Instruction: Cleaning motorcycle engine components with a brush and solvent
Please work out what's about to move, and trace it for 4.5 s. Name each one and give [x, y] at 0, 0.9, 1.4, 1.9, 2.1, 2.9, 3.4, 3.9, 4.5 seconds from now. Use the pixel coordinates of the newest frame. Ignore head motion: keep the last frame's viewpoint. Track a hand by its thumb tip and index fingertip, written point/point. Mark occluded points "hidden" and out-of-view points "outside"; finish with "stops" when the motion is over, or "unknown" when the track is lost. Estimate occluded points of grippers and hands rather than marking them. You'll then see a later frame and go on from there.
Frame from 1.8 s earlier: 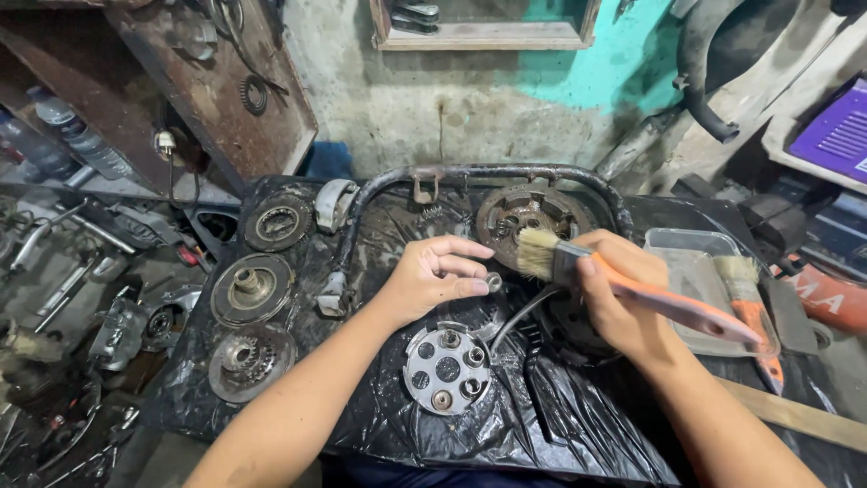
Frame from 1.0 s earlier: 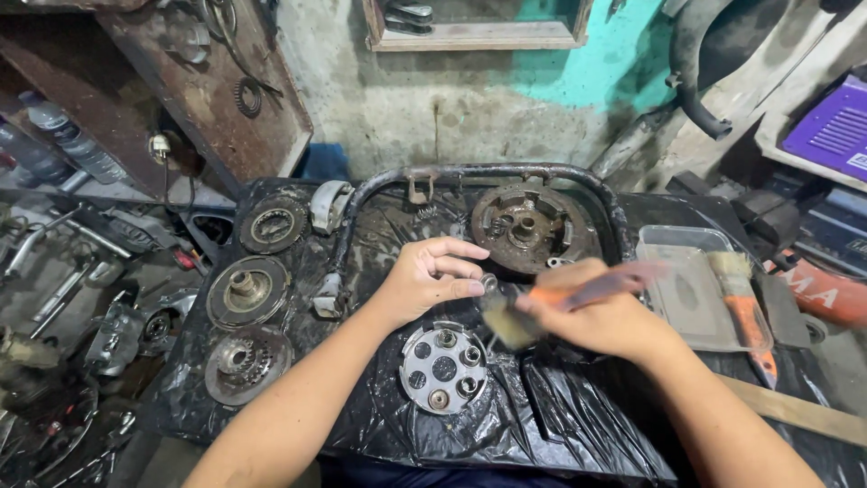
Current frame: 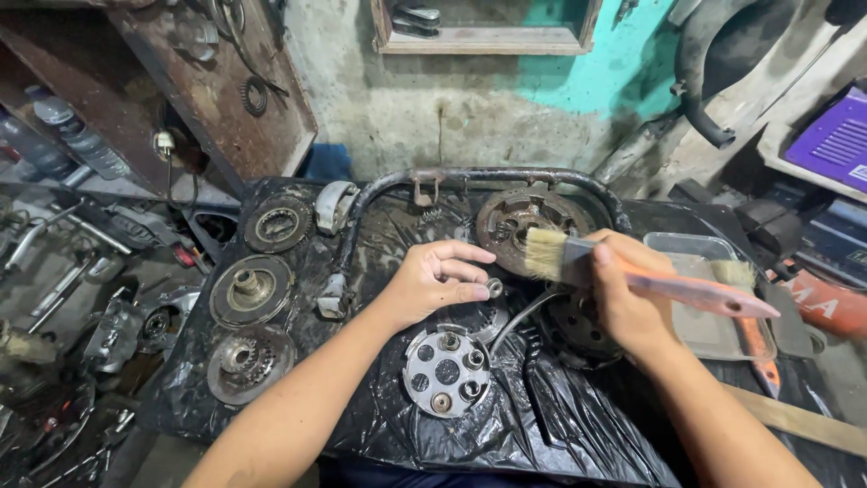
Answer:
orange-handled paintbrush: [634, 278] [571, 295] [564, 305] [562, 308] [618, 286] [558, 315] stops
right hand: [599, 245]/[599, 283] [535, 287]/[562, 318] [525, 309]/[557, 331] [524, 306]/[561, 334] [578, 256]/[584, 296] [530, 320]/[555, 332] [526, 318]/[546, 328] [525, 316]/[561, 333] [530, 317]/[563, 328]

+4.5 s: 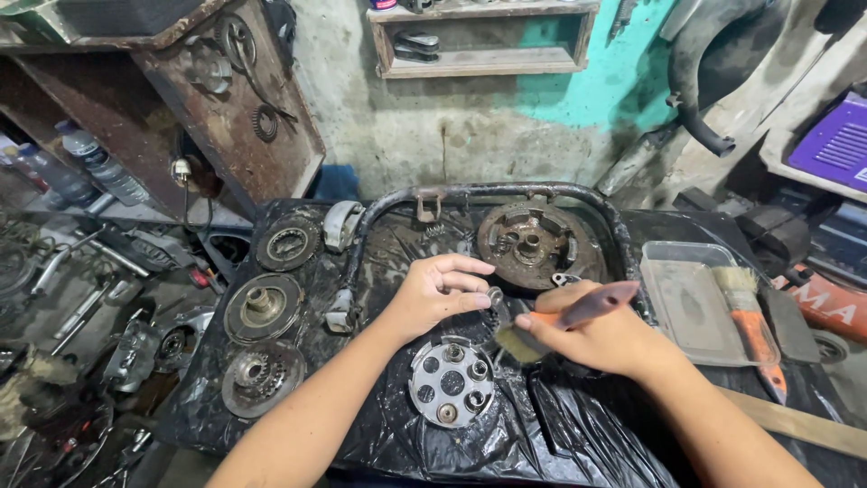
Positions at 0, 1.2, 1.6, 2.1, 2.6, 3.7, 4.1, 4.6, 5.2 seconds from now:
orange-handled paintbrush: [558, 320] [548, 329] [620, 297] [621, 297] [626, 297] [632, 300] [558, 315] [548, 286] [546, 305]
right hand: [529, 324]/[563, 334] [518, 331]/[541, 343] [576, 266]/[573, 302] [580, 265]/[576, 300] [587, 266]/[581, 300] [600, 269]/[589, 302] [527, 318]/[545, 324] [541, 300]/[515, 272] [506, 314]/[510, 301]

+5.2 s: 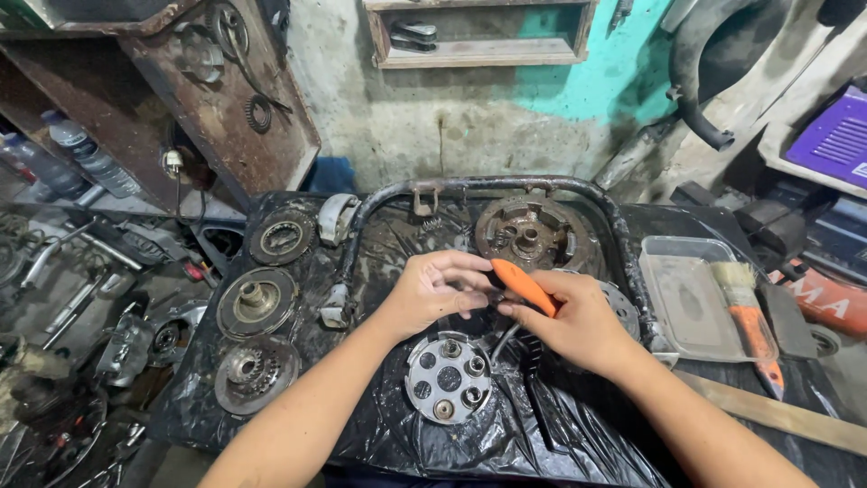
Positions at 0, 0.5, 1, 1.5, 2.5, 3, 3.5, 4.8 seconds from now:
orange-handled paintbrush: [545, 301] [537, 317] [559, 321] [552, 313] [543, 327] [552, 325] [551, 316] [545, 327]
small metal coil spring: [493, 297] [492, 297] [491, 301] [489, 297] [485, 288] [482, 282] [484, 286] hidden
left hand: [487, 303]/[491, 264] [495, 318]/[499, 285] [498, 320]/[497, 288] [496, 290]/[491, 271] [497, 289]/[487, 274] [495, 285]/[481, 271] [494, 283]/[484, 276] [493, 280]/[487, 277]
right hand: [504, 310]/[508, 297] [506, 300]/[502, 305] [535, 312]/[523, 292] [525, 327]/[513, 277] [523, 312]/[519, 298] [527, 310]/[520, 289] [522, 308]/[516, 286] [517, 325]/[510, 295]

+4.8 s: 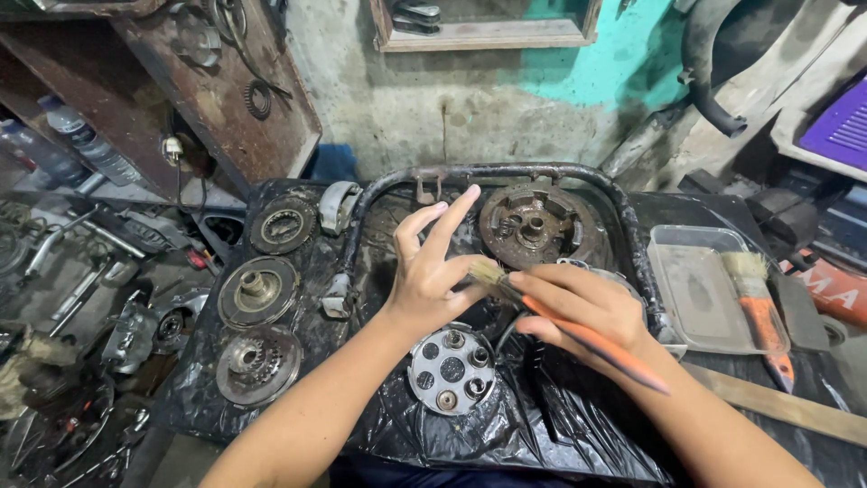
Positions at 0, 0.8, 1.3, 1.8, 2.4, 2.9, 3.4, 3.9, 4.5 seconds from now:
orange-handled paintbrush: [553, 319] [555, 304] [563, 289] [545, 302] [573, 290] [570, 298] [583, 290] [588, 275] [606, 273]
left hand: [499, 269]/[492, 266] [500, 286]/[485, 260] [505, 294]/[488, 262] [506, 293]/[490, 263] [501, 293]/[486, 263] [498, 278]/[483, 255] [502, 262]/[492, 258] [508, 264]/[496, 267] [500, 276]/[495, 267]
right hand: [524, 316]/[516, 285] [532, 298]/[525, 269] [529, 284]/[525, 260] [514, 300]/[509, 275] [537, 276]/[536, 249] [541, 286]/[538, 261] [562, 265]/[545, 272] [568, 252]/[537, 268] [598, 239]/[559, 250]

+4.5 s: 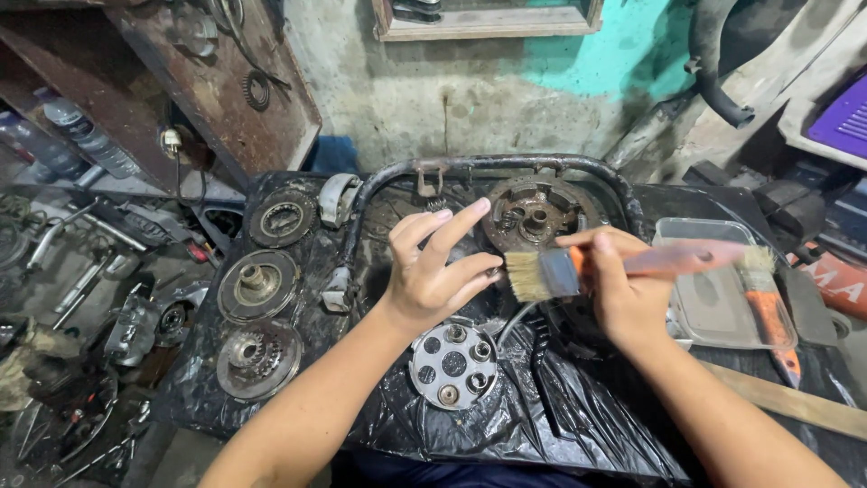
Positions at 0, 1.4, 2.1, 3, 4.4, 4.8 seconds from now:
orange-handled paintbrush: [610, 266] [579, 273] [577, 276] [566, 302] [567, 302] [558, 313]
left hand: [502, 269]/[496, 260] [507, 279]/[501, 267] [510, 280]/[504, 270] [503, 312]/[500, 271] [503, 314]/[499, 274] [503, 297]/[494, 263]
right hand: [602, 231]/[562, 242] [561, 246]/[537, 276] [556, 244]/[526, 272] [535, 299]/[530, 265] [538, 293]/[537, 262] [533, 301]/[526, 281]

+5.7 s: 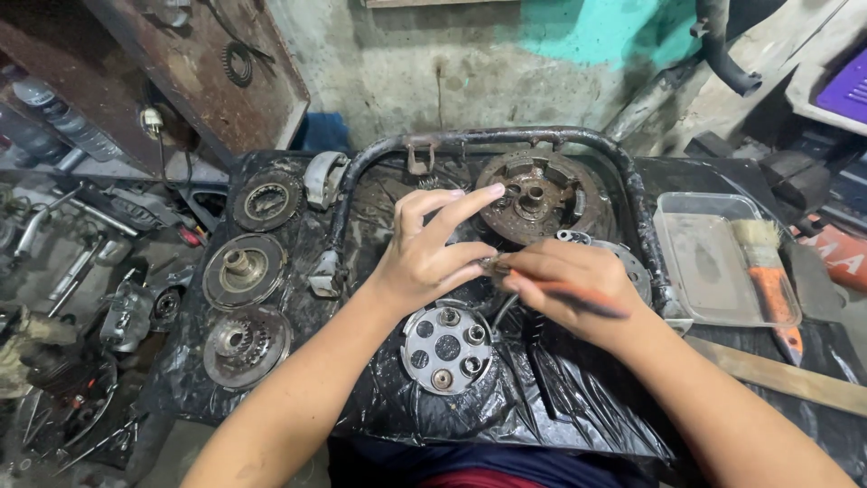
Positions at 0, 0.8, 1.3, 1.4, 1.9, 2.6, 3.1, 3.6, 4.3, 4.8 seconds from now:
orange-handled paintbrush: [549, 287] [576, 258] [586, 258] [582, 251] [591, 240] [700, 223] [691, 224] [681, 254] [553, 261] [577, 246]
small metal coil spring: [488, 263] [490, 264] [489, 266] [487, 268] [576, 353] hidden hidden [530, 282] [506, 255] [491, 238]
left hand: [498, 267]/[491, 253] [497, 262]/[496, 252] [503, 271]/[499, 259] [503, 270]/[494, 261] [495, 245]/[496, 242] [578, 347]/[564, 360] [552, 324]/[535, 340] [527, 277]/[525, 281] [475, 229]/[481, 229] [479, 236]/[484, 235]
right hand: [509, 281]/[504, 269] [555, 235]/[528, 257] [554, 233]/[534, 244] [550, 230]/[536, 270] [572, 213]/[549, 237] [703, 186]/[645, 194] [690, 187]/[636, 198] [681, 230]/[628, 224] [517, 249]/[514, 231] [545, 229]/[541, 206]

